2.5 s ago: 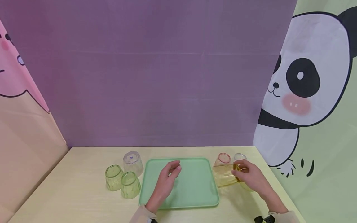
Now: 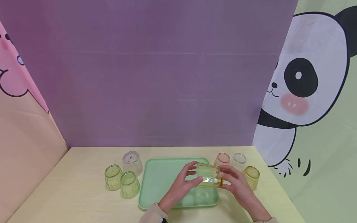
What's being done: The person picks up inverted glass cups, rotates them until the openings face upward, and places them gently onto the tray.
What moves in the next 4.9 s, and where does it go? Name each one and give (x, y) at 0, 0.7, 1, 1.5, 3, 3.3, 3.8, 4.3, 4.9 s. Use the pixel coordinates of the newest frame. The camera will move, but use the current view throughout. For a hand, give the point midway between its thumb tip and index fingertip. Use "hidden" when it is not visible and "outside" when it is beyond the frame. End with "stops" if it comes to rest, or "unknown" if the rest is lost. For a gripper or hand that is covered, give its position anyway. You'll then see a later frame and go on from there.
large yellow glass cup: (209, 175) (207, 177) (205, 177) (202, 176) (184, 171) (180, 170) (175, 169) (171, 171) (167, 171)
left hand: (194, 166) (193, 167) (192, 166) (191, 166) (179, 165) (176, 164) (173, 163) (170, 165) (167, 166)
right hand: (213, 168) (209, 170) (209, 170) (207, 171) (224, 174) (228, 173) (233, 170) (239, 167) (243, 168)

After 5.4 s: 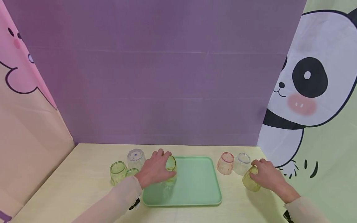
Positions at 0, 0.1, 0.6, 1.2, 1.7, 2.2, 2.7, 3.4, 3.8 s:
large yellow glass cup: (168, 169) (167, 168) (165, 166) (164, 161) (161, 157) (159, 157) stops
left hand: (168, 162) (168, 162) (166, 159) (165, 156) (162, 151) (160, 150) stops

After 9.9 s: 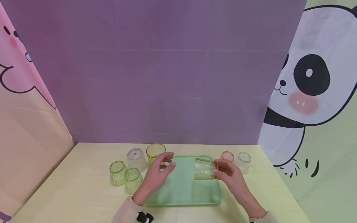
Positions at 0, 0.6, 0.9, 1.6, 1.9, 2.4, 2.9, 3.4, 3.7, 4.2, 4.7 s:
amber yellow glass cup: (206, 169) (197, 169) (195, 171) (192, 173) (191, 173) (190, 172) (189, 170) (187, 167) (185, 165) (182, 160) (179, 157)
left hand: (170, 157) (173, 157) (176, 160) (179, 165) (179, 165) (178, 165) (179, 163) (181, 162) (181, 160) (180, 157) (180, 154)
right hand: (208, 165) (201, 165) (199, 166) (195, 168) (194, 167) (193, 167) (192, 167) (193, 168) (197, 167) (205, 165) (212, 160)

